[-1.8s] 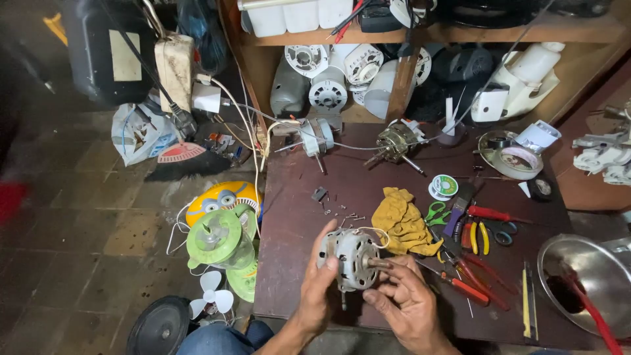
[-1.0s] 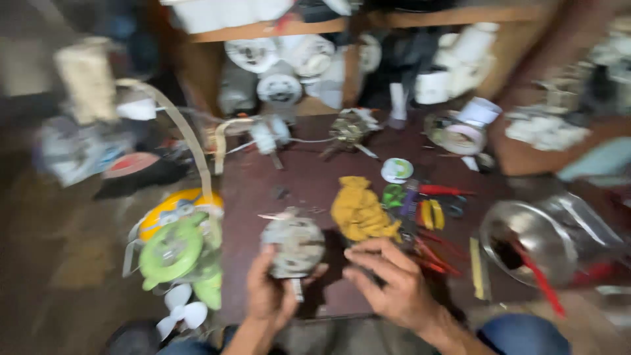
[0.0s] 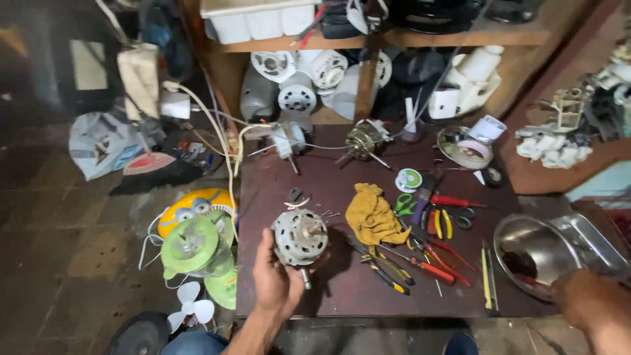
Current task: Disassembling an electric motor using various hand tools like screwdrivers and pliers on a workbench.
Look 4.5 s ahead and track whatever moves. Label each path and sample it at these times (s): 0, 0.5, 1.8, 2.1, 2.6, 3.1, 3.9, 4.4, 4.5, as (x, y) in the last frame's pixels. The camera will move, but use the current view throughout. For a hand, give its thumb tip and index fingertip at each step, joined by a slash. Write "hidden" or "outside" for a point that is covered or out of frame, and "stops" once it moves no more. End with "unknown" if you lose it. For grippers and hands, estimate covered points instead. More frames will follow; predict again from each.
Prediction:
grey electric fan motor: (300, 238) (301, 235) (328, 250) (336, 262) (334, 262) (330, 256) (331, 273) (341, 275) (334, 267)
red toothbrush: (537, 285) (552, 250) (370, 262) (368, 265) (382, 273) (387, 264) (390, 266) (393, 266) (386, 259)
left hand: (266, 230)/(298, 215) (270, 232)/(304, 217) (298, 241)/(335, 230) (308, 249)/(343, 240) (308, 247)/(339, 237) (301, 242)/(337, 237) (300, 256)/(359, 254) (318, 250)/(369, 276) (306, 247)/(362, 282)
right hand: (554, 291)/(553, 298) (560, 259)/(562, 256) (389, 278)/(383, 260) (387, 282)/(376, 269) (391, 282)/(383, 265) (402, 276)/(396, 258) (380, 277)/(372, 259) (374, 283)/(369, 262) (406, 275)/(381, 279)

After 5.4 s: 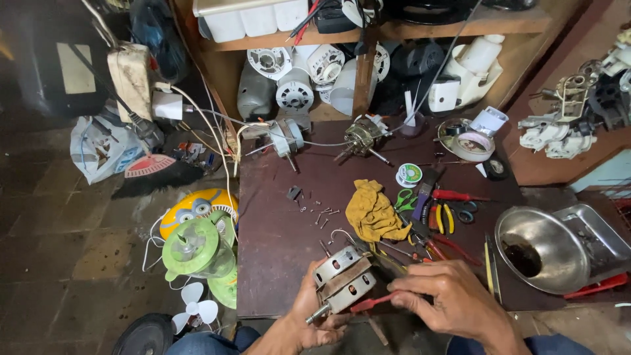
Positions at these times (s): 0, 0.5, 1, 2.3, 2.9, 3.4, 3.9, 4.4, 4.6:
grey electric fan motor: (344, 279) (313, 258) (301, 250) (311, 252) (350, 285) (349, 283) (320, 267) (315, 265) (301, 255)
red toothbrush: (385, 298) (537, 238) (544, 265) (560, 273) (564, 279) stops
left hand: (326, 256)/(371, 280) (293, 253)/(348, 266) (286, 249)/(334, 255) (281, 246)/(329, 248) (315, 259)/(358, 309) (348, 291)/(355, 261) (313, 265)/(330, 254) (320, 277)/(314, 239) (299, 255)/(305, 231)
right hand: (391, 298)/(389, 287) (547, 245)/(556, 242) (545, 261)/(561, 272) (546, 271)/(543, 269) (362, 318)/(357, 250) (343, 321)/(359, 251) (380, 283)/(368, 272) (367, 293)/(358, 279) (412, 255)/(420, 230)

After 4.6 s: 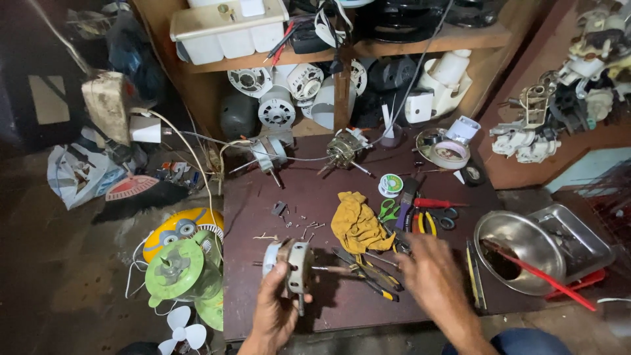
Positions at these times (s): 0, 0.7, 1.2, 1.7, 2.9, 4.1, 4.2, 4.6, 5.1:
grey electric fan motor: (288, 266) (284, 261) (292, 261) (299, 270) (299, 290) (297, 268) (297, 266) (296, 265) (288, 264)
red-handled pliers: (410, 246) (416, 242) (366, 265) (357, 273) (359, 283) (358, 275) stops
left hand: (285, 267)/(291, 242) (275, 263)/(282, 247) (268, 263)/(295, 244) (285, 278)/(303, 250) (325, 325)/(284, 258) (292, 274)/(300, 250) (316, 292)/(282, 243) (277, 258)/(313, 245) (291, 268)/(293, 256)
right hand: (397, 260)/(404, 235) (422, 253)/(427, 250) (365, 277)/(364, 259) (355, 286)/(366, 251) (348, 302)/(350, 311) (352, 290)/(364, 272) (346, 304)/(348, 304) (358, 291)/(368, 279) (354, 304)/(360, 310)

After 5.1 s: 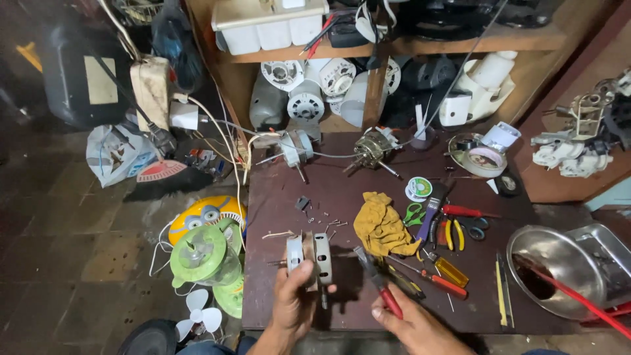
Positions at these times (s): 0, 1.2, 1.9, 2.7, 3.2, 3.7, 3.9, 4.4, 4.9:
grey electric fan motor: (309, 260) (320, 268) (327, 273) (327, 276) (327, 279) stops
red-handled pliers: (379, 282) (426, 254) stops
left hand: (312, 265)/(315, 252) (313, 259)/(334, 253) (320, 265)/(342, 261) (327, 281)/(329, 256) (326, 284)/(344, 273) (328, 286)/(340, 259) (330, 285)/(342, 271) (325, 276)/(351, 266) (325, 276)/(350, 266)
right hand: (373, 308)/(378, 314) (386, 284)/(384, 259) (381, 289)/(376, 276) (383, 293)/(384, 290) (382, 303)/(379, 298) (379, 300)/(378, 289) (379, 302)/(380, 290) (382, 304)/(387, 291) (388, 299)/(392, 292)

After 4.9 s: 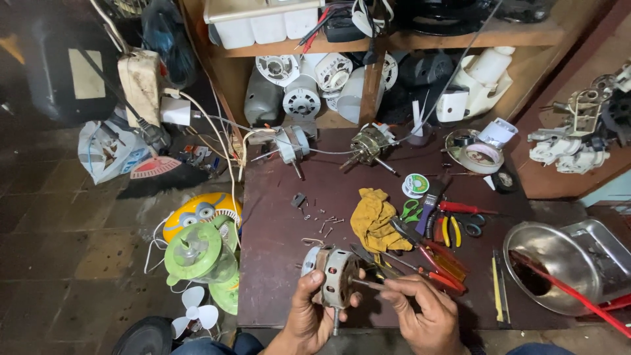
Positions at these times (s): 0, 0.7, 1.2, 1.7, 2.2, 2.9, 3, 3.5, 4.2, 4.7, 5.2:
grey electric fan motor: (329, 276) (328, 276) (333, 281) (334, 281) (336, 282) (333, 277) (332, 276) (324, 252) (334, 251) (331, 251) (321, 248)
left hand: (324, 272)/(348, 261) (315, 271)/(351, 260) (315, 274)/(348, 264) (317, 274)/(351, 267) (319, 276)/(358, 265) (320, 272)/(350, 262) (316, 270)/(356, 264) (305, 247)/(343, 236) (316, 249)/(344, 236) (310, 247)/(338, 235) (304, 246)/(332, 230)
right hand: (386, 294)/(390, 286) (384, 300)/(383, 265) (380, 299)/(389, 267) (372, 304)/(379, 291) (376, 328)/(391, 280) (377, 296)/(388, 284) (378, 290)/(384, 257) (363, 254)/(360, 227) (369, 256)/(384, 235) (367, 259)/(364, 233) (374, 261)/(371, 262)

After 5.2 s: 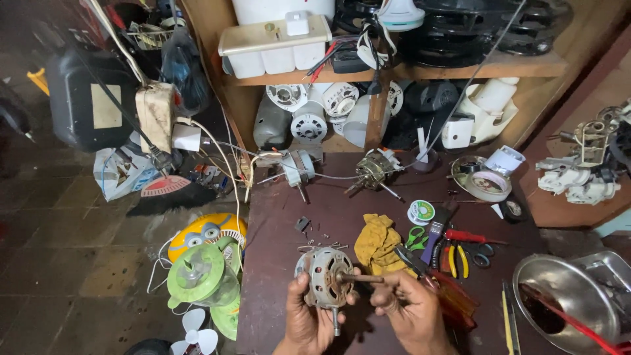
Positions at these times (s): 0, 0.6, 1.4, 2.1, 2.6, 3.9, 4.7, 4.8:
grey electric fan motor: (324, 277) (337, 290) (335, 287) (331, 285) (329, 283) (329, 284) (336, 284) (336, 285)
left hand: (307, 274)/(336, 258) (313, 282)/(352, 277) (318, 283)/(353, 271) (319, 284)/(348, 268) (317, 281)/(347, 266) (319, 282)/(350, 266) (345, 305)/(334, 263) (347, 309)/(328, 260)
right hand: (378, 293)/(375, 293) (375, 307)/(387, 298) (382, 304)/(401, 305) (385, 298)/(386, 307) (377, 305)/(374, 261) (388, 297)/(375, 296) (378, 290)/(373, 289) (375, 297)/(381, 295)

